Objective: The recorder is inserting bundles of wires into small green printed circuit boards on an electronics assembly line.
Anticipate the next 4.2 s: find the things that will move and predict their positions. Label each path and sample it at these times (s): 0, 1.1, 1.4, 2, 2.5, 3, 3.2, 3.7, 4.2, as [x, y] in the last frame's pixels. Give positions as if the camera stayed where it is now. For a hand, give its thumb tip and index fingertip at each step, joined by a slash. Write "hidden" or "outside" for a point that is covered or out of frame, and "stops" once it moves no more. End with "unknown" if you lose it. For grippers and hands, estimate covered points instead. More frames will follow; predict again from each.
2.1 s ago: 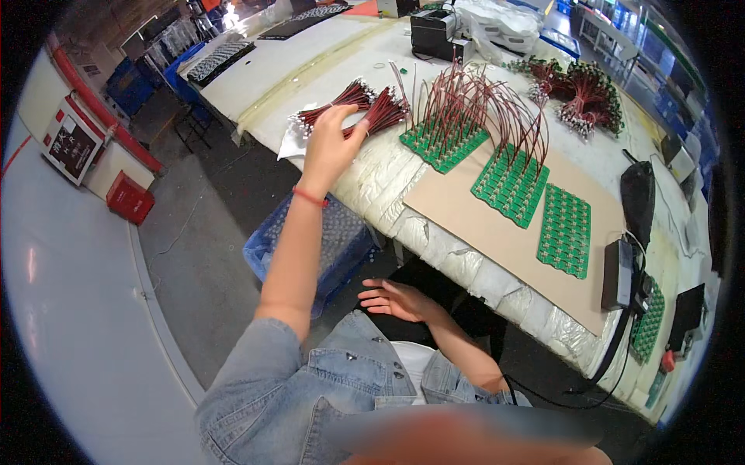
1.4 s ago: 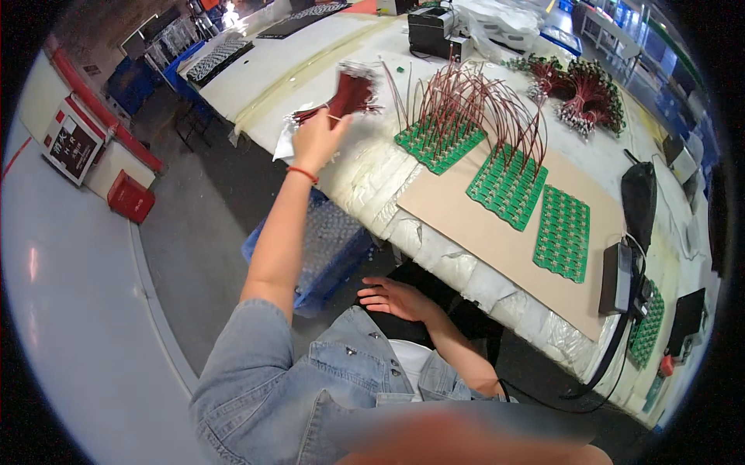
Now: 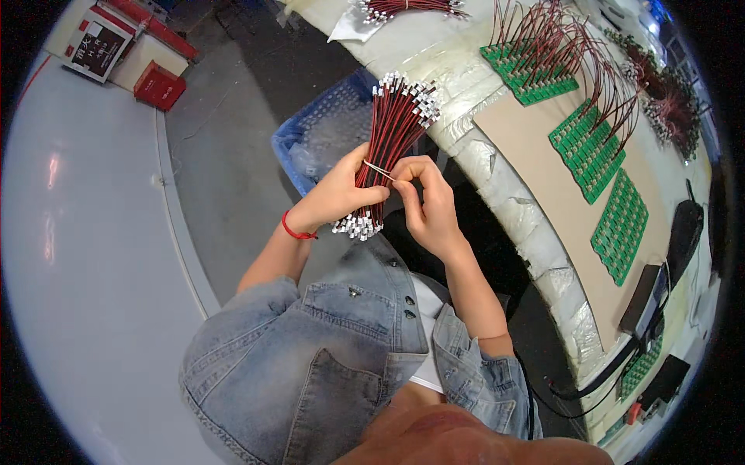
large bundle of red and black wires: [382, 157] [348, 137] [343, 122] [347, 128] [349, 151] [375, 145] [342, 140] [295, 123] [251, 129]
rubber band: [378, 171] [348, 129] [374, 203] [397, 160] [387, 157] [373, 217] [363, 232] [349, 202] [408, 228]
left hand: [388, 191]/[394, 152] [341, 102]/[354, 120] [329, 89]/[347, 107] [336, 88]/[350, 100] [340, 111]/[359, 120] [395, 139]/[399, 134] [347, 109]/[339, 119] [276, 88]/[282, 91] [237, 106]/[237, 118]
right hand: [398, 181]/[406, 177] [399, 196]/[417, 219] [376, 230]/[378, 222] [403, 180]/[409, 142] [422, 232]/[406, 140] [393, 240]/[387, 235] [389, 259]/[381, 253] [380, 235]/[371, 222] [404, 227]/[394, 215]

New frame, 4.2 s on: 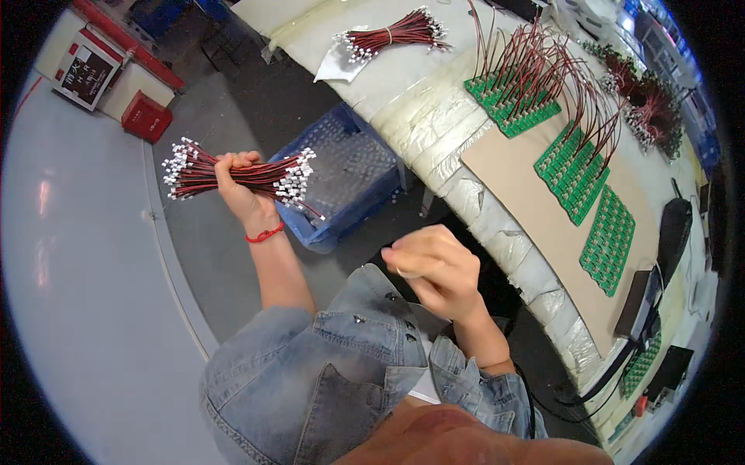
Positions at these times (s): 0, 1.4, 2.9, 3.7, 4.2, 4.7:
large bundle of red and black wires: [242, 174] [339, 102] [417, 54] stops
handful of red and black wires: hidden hidden hidden hidden [354, 18] [383, 20]
left hand: [227, 151]/[228, 164] [357, 95]/[353, 93] [406, 41]/[392, 41] [416, 31]/[398, 58] outside/[361, 14] outside/[395, 1]
right hand: [399, 271]/[390, 262] [653, 151]/[661, 142] [556, 236]/[558, 232] [553, 240]/[557, 236] [551, 240]/[556, 235] [555, 241]/[560, 245]

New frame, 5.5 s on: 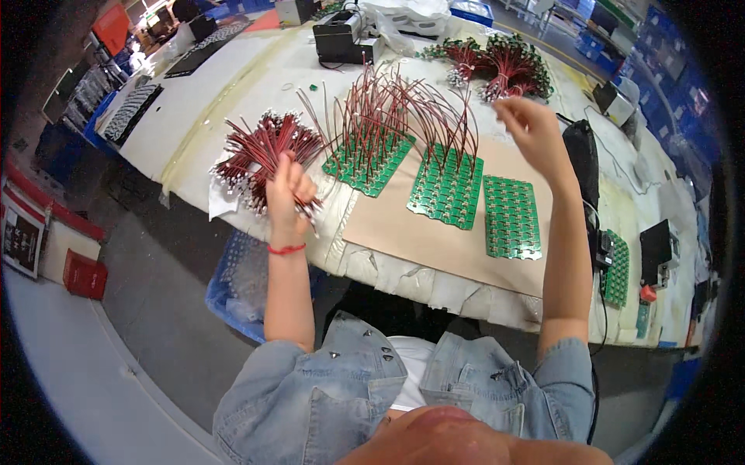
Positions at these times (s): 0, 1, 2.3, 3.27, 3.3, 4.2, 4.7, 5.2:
handful of red and black wires: [275, 165] [299, 184] [304, 187] [297, 184] [297, 182] [333, 187] [314, 197] [271, 220]
left hand: [281, 155]/[293, 154] [316, 192]/[324, 189] [323, 195]/[331, 192] [318, 196]/[325, 192] [316, 196]/[323, 192] [347, 220]/[327, 216] [315, 224]/[311, 233] [277, 230]/[279, 244]
right hand: [500, 110]/[498, 107] [414, 85]/[411, 82] [323, 90]/[332, 91] [497, 127]/[502, 129] [500, 145]/[505, 148] [467, 260]/[473, 244] [480, 265]/[484, 255] [466, 270]/[478, 264]

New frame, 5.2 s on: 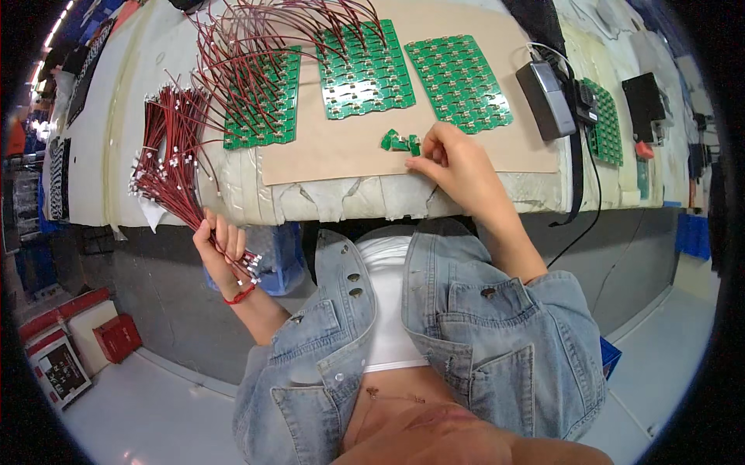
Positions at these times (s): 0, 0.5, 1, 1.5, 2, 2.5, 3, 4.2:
handful of red and black wires: [190, 212] [250, 157] [323, 117] [330, 127] [378, 133] [394, 141] [402, 145] [403, 142]
small green circuit board: [414, 145] [426, 147] [428, 145] [428, 145] [426, 148] [426, 146] [432, 146] [427, 142]
single red and black wire: hidden [337, 200] [375, 148] [480, 108] [487, 115] [503, 188] [509, 134] [506, 123]
left hand: [201, 217]/[210, 228] [285, 162]/[292, 170] [364, 122]/[360, 133] [366, 134]/[368, 140] [402, 150]/[406, 144] [413, 160]/[414, 155] [423, 166]/[425, 166] [421, 164]/[423, 160]
right hand: [418, 162]/[431, 150] [428, 158]/[438, 136] [408, 186]/[405, 186] [443, 145]/[440, 143] [446, 145]/[444, 143] [451, 159]/[449, 154] [447, 141]/[448, 139] [444, 136]/[449, 134]

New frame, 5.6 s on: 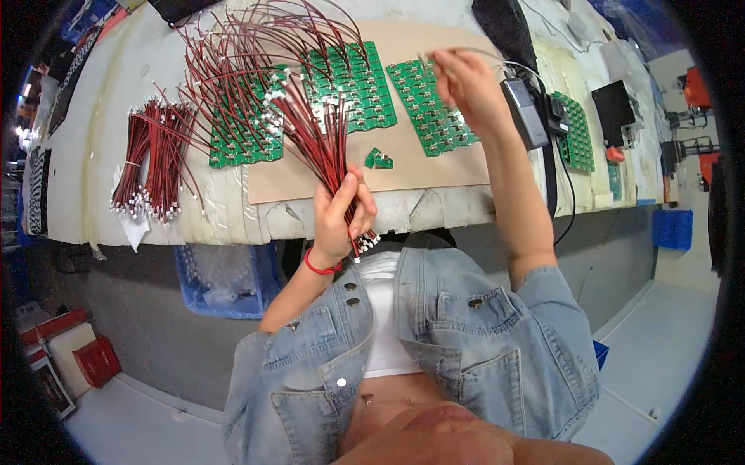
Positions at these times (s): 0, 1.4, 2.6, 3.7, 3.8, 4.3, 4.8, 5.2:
handful of red and black wires: [328, 160] [308, 171] [322, 164] [366, 144] [369, 146] [376, 149] [372, 148] [325, 158]
small green circuit board: [424, 62] hidden hidden hidden hidden hidden hidden [404, 18]
small green circuit board: [384, 164] [404, 160] [401, 156] [403, 161] [404, 161] [406, 163] [405, 164] [409, 88]
single red and black wire: [483, 53] hidden hidden hidden hidden hidden hidden [450, 26]
single red and black wire: hidden hidden [455, 133] [477, 135] [475, 136] [472, 142] [471, 134] [477, 68]
left hand: [345, 174]/[361, 172] [334, 176]/[355, 180] [354, 176]/[363, 172] [389, 172]/[386, 161] [390, 174]/[390, 162] [394, 176]/[395, 164] [389, 175]/[392, 166] [346, 169]/[361, 167]
right hand: [439, 54]/[428, 61] [414, 160]/[411, 158] [422, 170]/[410, 171] [416, 153]/[415, 152] [416, 154]/[414, 152] [415, 155]/[412, 155] [414, 158]/[413, 152] [431, 86]/[424, 87]

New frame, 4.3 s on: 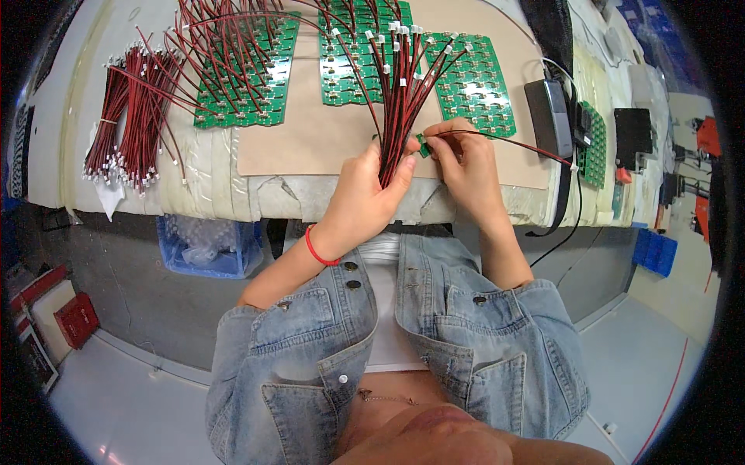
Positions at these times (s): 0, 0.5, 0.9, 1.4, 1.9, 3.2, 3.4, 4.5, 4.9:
handful of red and black wires: [395, 126] [390, 124] [335, 130] [322, 131] [270, 144] [273, 142] [287, 139] [322, 117] [342, 108]
small green circuit board: [424, 145] [422, 146] [441, 62] outside hidden hidden hidden hidden hidden
single red and black wire: [501, 138] [501, 129] [528, 63] hidden hidden hidden hidden hidden hidden
single red and black wire: hidden hidden hidden hidden hidden hidden [350, 193] [478, 121] [481, 129]
left hand: [411, 161]/[413, 146] [405, 158]/[408, 147] [359, 147]/[377, 147] [344, 147]/[364, 144] [295, 151]/[326, 152] [295, 148]/[329, 142] [309, 149]/[344, 140] [354, 129]/[370, 137] [367, 132]/[375, 132]
right hand: [435, 139]/[431, 137] [433, 141]/[432, 134] [472, 68]/[462, 66] [485, 11]/[467, 11] [383, 182]/[390, 163] [382, 207]/[387, 195] [381, 230]/[387, 222] [417, 130]/[416, 129] [413, 132]/[416, 130]

